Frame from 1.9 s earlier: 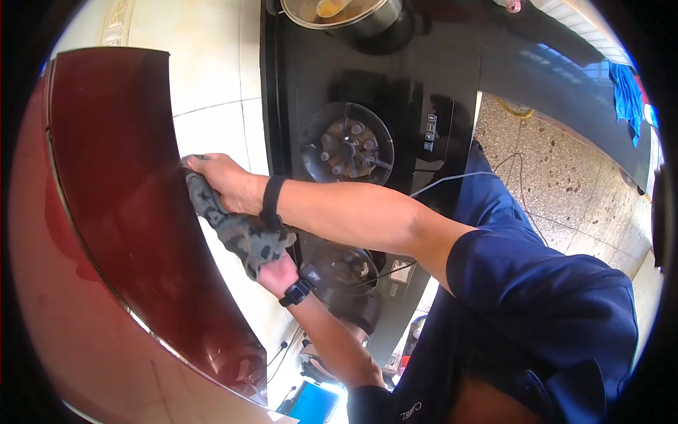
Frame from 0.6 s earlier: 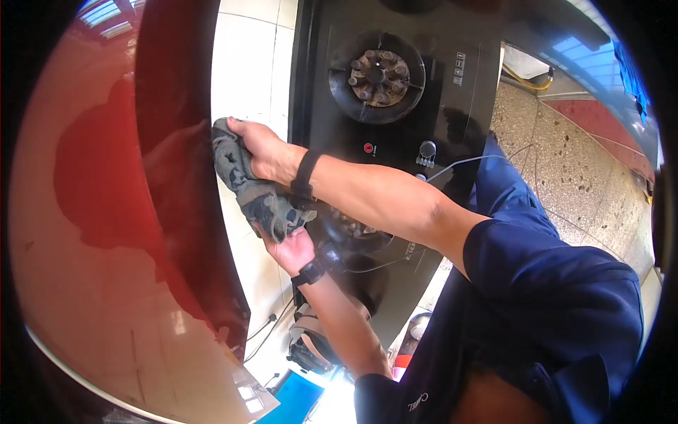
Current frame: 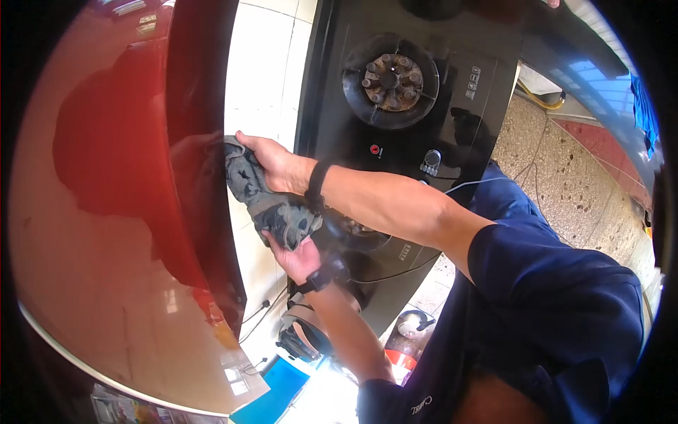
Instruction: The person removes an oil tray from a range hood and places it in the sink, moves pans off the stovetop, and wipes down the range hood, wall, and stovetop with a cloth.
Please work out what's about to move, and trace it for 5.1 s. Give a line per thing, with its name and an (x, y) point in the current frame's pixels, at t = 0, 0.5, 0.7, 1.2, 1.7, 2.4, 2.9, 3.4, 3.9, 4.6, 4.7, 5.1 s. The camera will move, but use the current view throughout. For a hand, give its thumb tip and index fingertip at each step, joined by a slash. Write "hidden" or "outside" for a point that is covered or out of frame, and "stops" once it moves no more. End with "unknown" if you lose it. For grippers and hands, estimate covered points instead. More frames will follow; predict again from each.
gray star-patterned cloth: (265, 199) (277, 211) (279, 212) (270, 208) (259, 217) (259, 209) (258, 226) (260, 247) (262, 251) (268, 264) (267, 270) (271, 279)
left hand: (263, 232)/(268, 211) (274, 249)/(276, 225) (271, 247)/(275, 224) (253, 237)/(251, 216) (259, 235)/(259, 220) (259, 232)/(261, 219) (263, 246)/(266, 235) (258, 262)/(258, 250) (256, 266)/(261, 256) (271, 279)/(272, 270) (277, 282)/(282, 276) (281, 289)/(286, 278)
right hand: (237, 135)/(227, 155) (245, 149)/(234, 174) (248, 147)/(238, 173) (263, 164)/(253, 157) (238, 177)/(225, 167) (238, 180)/(225, 161) (239, 205)/(225, 191) (238, 225)/(221, 209) (239, 224)/(224, 214) (246, 251)/(233, 240) (249, 260)/(237, 250) (252, 279)/(242, 275)

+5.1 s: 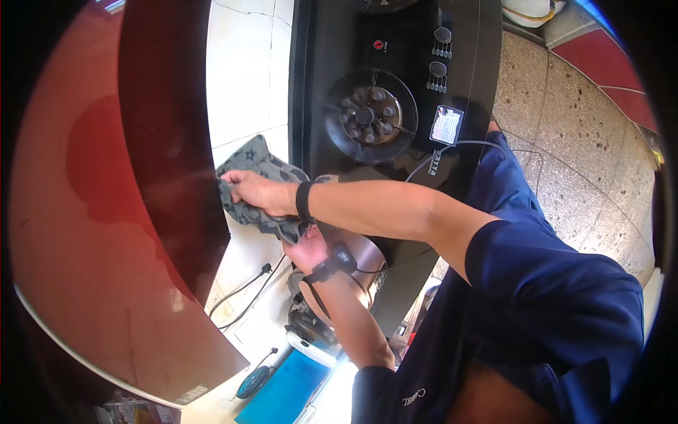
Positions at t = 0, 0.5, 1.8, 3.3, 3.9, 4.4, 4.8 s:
gray star-patterned cloth: (261, 201) (264, 219) (269, 235) (269, 238) (269, 230) (293, 217) (286, 177)
left hand: (276, 223)/(282, 206) (280, 241)/(284, 225) (282, 258)/(286, 241) (279, 262)/(279, 241) (272, 257)/(274, 238) (267, 229)/(270, 211) (281, 244)/(285, 225)
right hand: (232, 195)/(218, 189) (238, 221)/(222, 214) (244, 222)/(228, 215) (240, 211)/(229, 214) (231, 190)/(226, 195) (279, 207)/(278, 200) (273, 178)/(273, 162)

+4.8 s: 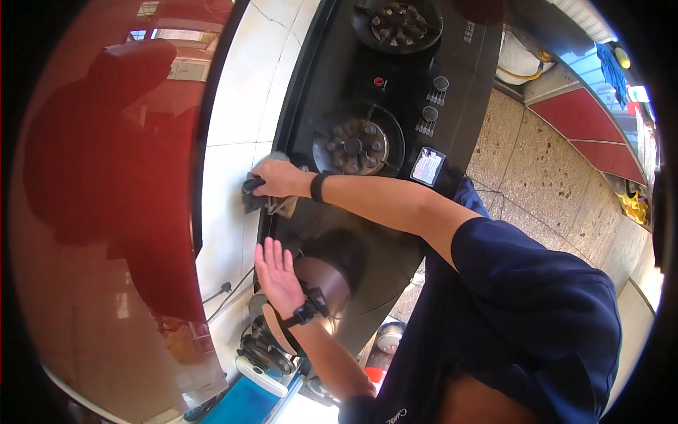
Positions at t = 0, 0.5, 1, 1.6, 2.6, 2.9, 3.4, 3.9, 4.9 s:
gray star-patterned cloth: (267, 193) (299, 136) (326, 79) (308, 93) (328, 82) (344, 78) (345, 74) (336, 54) (317, 14)
left hand: (255, 261)/(259, 242) (291, 273)/(295, 256) (310, 263)/(318, 247) (349, 219)/(355, 208) (419, 160)/(422, 158) (479, 166)/(481, 157) (477, 164)/(470, 147) (483, 9)/(466, 15) (506, 31)/(490, 42)
right hand: (255, 192)/(256, 176) (293, 125)/(290, 122) (326, 65)/(322, 60) (320, 104)/(312, 95) (334, 80)/(327, 69) (359, 79)/(355, 67) (357, 77)/(349, 67) (335, 8)/(333, 7) outside/(308, 0)

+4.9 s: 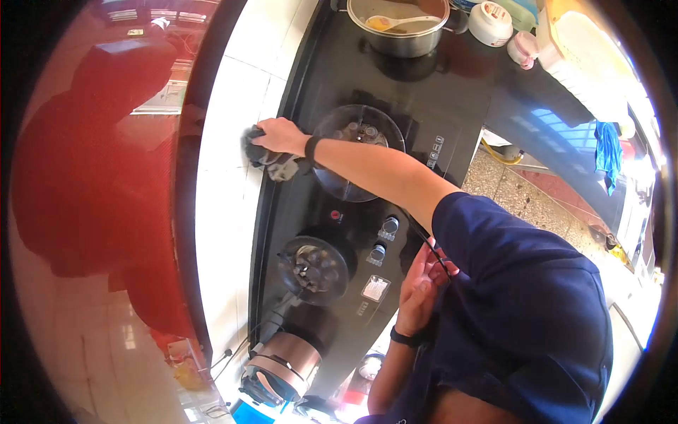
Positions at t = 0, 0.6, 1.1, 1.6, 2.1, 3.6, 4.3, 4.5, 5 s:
gray star-patterned cloth: (269, 157) (284, 172) (295, 159) (318, 95) (371, 91) (462, 195) (411, 241) (388, 314) (470, 152)
left hand: (427, 279)/(430, 236) (416, 292)/(423, 247) (419, 263)/(420, 215) (469, 191)/(468, 158) (534, 218)/(531, 176) (524, 360)/(549, 301) (498, 381)/(528, 320) (504, 369)/(525, 322) (512, 372)/(535, 315)
right hand: (252, 141)/(259, 132) (266, 151)/(273, 136) (286, 148)/(283, 142) (313, 85)/(301, 79) (379, 88)/(366, 78) (472, 197)/(462, 189) (423, 259)/(412, 246) (402, 317)/(394, 312) (490, 150)/(486, 140)

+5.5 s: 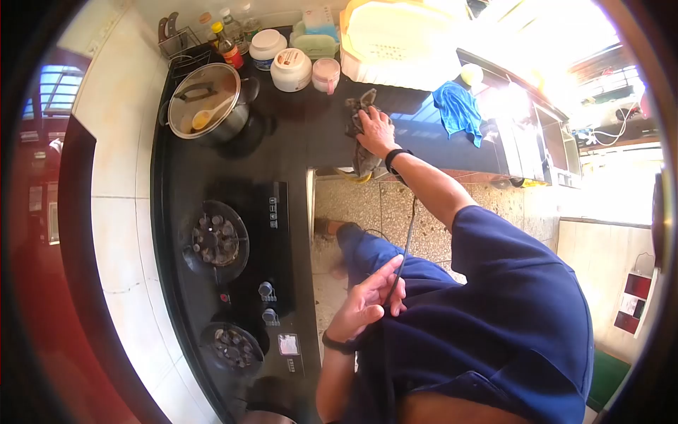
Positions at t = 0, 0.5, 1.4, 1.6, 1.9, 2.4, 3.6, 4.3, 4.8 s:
gray star-patterned cloth: (362, 136) (345, 123) (339, 113) (337, 113) (335, 109) (335, 109) (243, 163) (148, 188) (134, 224)
left hand: (380, 308)/(400, 257) (346, 256)/(373, 216) (341, 251)/(369, 215) (333, 242)/(367, 208) (321, 232)/(355, 203) unknown
right hand: (362, 134)/(361, 111) (340, 103)/(335, 90) (346, 102)/(341, 91) (340, 102)/(335, 90) (328, 85)/(326, 75) (331, 92)/(329, 84) (255, 166)/(242, 156) (136, 167)/(141, 159) (120, 217)/(122, 202)

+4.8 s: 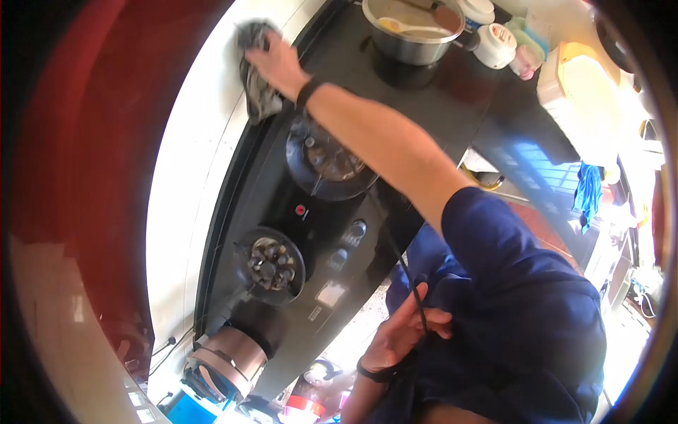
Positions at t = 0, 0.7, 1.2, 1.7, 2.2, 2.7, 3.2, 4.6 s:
gray star-patterned cloth: (258, 72) (168, 195) (185, 240) (189, 215) (203, 218) (189, 284) (200, 296) (171, 360)
left hand: (393, 313)/(424, 284) (364, 408)/(372, 360) (357, 414)/(373, 368) (356, 408)/(373, 361) (343, 386)/(362, 365) (337, 412)/(348, 381) outside/(321, 400) outside/(301, 410)
right hand: (248, 54)/(258, 42) (152, 177)/(153, 159) (174, 235)/(173, 217) (178, 211)/(170, 194) (193, 211)/(193, 194) (178, 284)/(177, 264) (195, 297)/(187, 288) (170, 357)/(156, 353)

